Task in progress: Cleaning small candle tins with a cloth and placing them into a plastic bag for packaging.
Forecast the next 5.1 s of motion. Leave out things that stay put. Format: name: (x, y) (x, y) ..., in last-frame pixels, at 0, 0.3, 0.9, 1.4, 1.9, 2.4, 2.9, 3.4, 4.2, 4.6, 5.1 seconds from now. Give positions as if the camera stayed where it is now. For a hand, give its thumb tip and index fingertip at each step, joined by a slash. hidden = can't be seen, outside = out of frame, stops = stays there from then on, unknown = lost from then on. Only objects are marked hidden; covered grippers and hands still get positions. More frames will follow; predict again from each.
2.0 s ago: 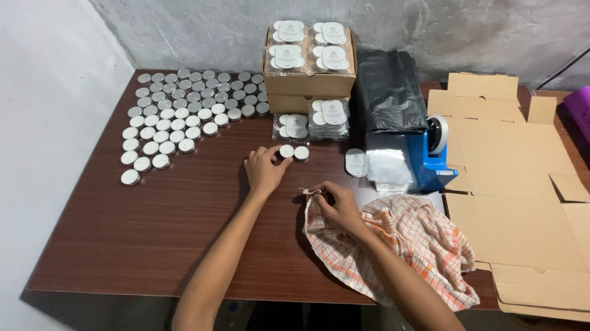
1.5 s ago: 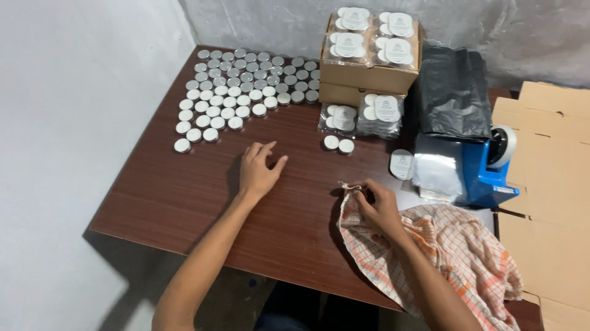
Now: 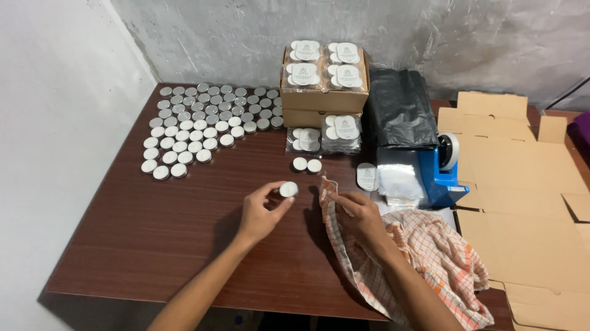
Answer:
white tealight candle tin: (289, 189) (318, 197) (316, 201) (317, 203) (315, 201) (317, 203) stops
orange and white checkered cloth: (410, 259) (409, 259) (402, 256) (400, 256) stops
left hand: (293, 203)/(288, 187) (322, 208)/(317, 189) (319, 212)/(315, 193) (319, 213)/(315, 195) (318, 212)/(314, 192) (319, 214)/(316, 194) (320, 217)/(316, 198) stops
right hand: (336, 206)/(331, 200) (342, 199)/(330, 191) (329, 205)/(326, 194) (325, 210)/(320, 196) (328, 207)/(320, 192) (325, 212)/(322, 196) (322, 215)/(319, 199) (327, 211)/(325, 201) (323, 215)/(320, 203) (327, 214)/(324, 209) (321, 216)/(318, 205)

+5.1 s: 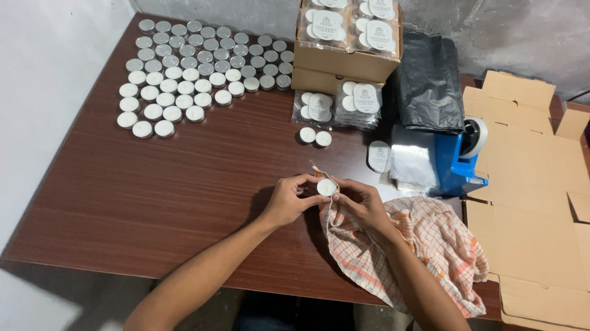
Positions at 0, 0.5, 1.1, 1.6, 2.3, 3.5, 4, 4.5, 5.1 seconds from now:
right hand: (330, 197)/(328, 185) (336, 194)/(333, 190) (335, 190)/(333, 171) (335, 193)/(332, 185) (333, 192)/(330, 182) (335, 193)/(332, 182) (334, 195)/(332, 179) (335, 196)/(333, 173) (334, 196)/(331, 179)

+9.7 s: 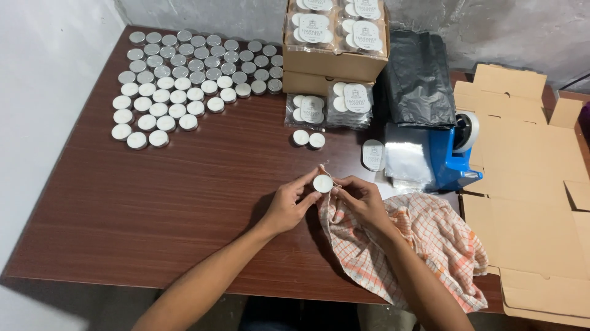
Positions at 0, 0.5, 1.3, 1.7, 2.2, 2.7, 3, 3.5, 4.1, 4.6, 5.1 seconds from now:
white tealight candle tin: (323, 183) (324, 184) (323, 187) (322, 185) (323, 182) (321, 180) (325, 184) (325, 184) (324, 185) (322, 184) (307, 162)
left hand: (319, 194)/(320, 167) (324, 194)/(323, 173) (322, 196)/(323, 175) (323, 194)/(324, 173) (320, 193)/(312, 165) (321, 192)/(319, 168) (321, 193)/(321, 171) (321, 194)/(322, 171) (323, 196)/(322, 174) (323, 196)/(320, 173) (309, 173)/(300, 156)
right hand: (332, 191)/(331, 185) (328, 193)/(327, 174) (326, 198)/(326, 186) (329, 193)/(330, 187) (329, 192)/(329, 181) (342, 184)/(329, 180) (332, 191)/(331, 172) (331, 191)/(329, 169) (332, 192)/(330, 180) (332, 191)/(330, 187) (328, 187)/(329, 185)

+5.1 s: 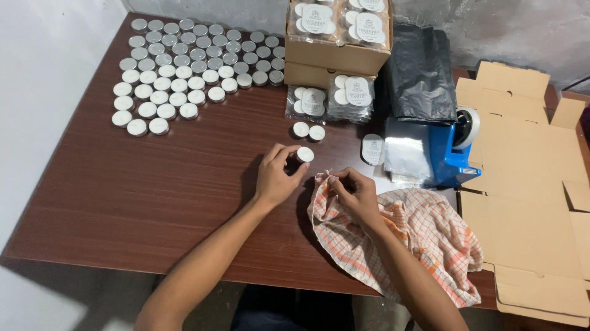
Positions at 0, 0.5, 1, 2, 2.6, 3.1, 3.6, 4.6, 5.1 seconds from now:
white tealight candle tin: (159, 126) (159, 126) (159, 126) (302, 157) (322, 174) stops
left hand: (306, 165)/(298, 149) (318, 161)/(304, 143) (185, 135)/(168, 133) (303, 172)/(297, 153) (324, 186)/(320, 164) (321, 186)/(319, 163) (322, 187)/(320, 164) stops
right hand: (325, 179)/(326, 178) (323, 183)/(326, 182) (321, 185)/(322, 183) (338, 175)/(332, 165) (330, 180)/(332, 161) (328, 180)/(326, 163) (322, 190)/(320, 164) (327, 190)/(324, 167) (329, 184)/(324, 163)

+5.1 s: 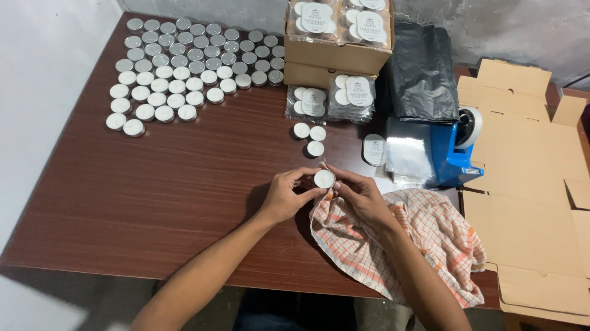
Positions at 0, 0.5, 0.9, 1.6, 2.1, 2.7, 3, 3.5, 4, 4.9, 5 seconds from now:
left hand: (326, 191)/(322, 168) (324, 192)/(318, 171) (324, 192)/(316, 173) (327, 193)/(313, 178) (326, 192)/(316, 176) (320, 193)/(326, 170) stops
right hand: (331, 185)/(325, 164) (332, 186)/(329, 177) (329, 189)/(327, 176) (326, 185)/(324, 172) (332, 186)/(330, 182) (329, 189)/(327, 176) (333, 187)/(330, 177) (333, 182)/(329, 164) (327, 188)/(325, 173) (328, 183)/(324, 167) (328, 186)/(325, 173)

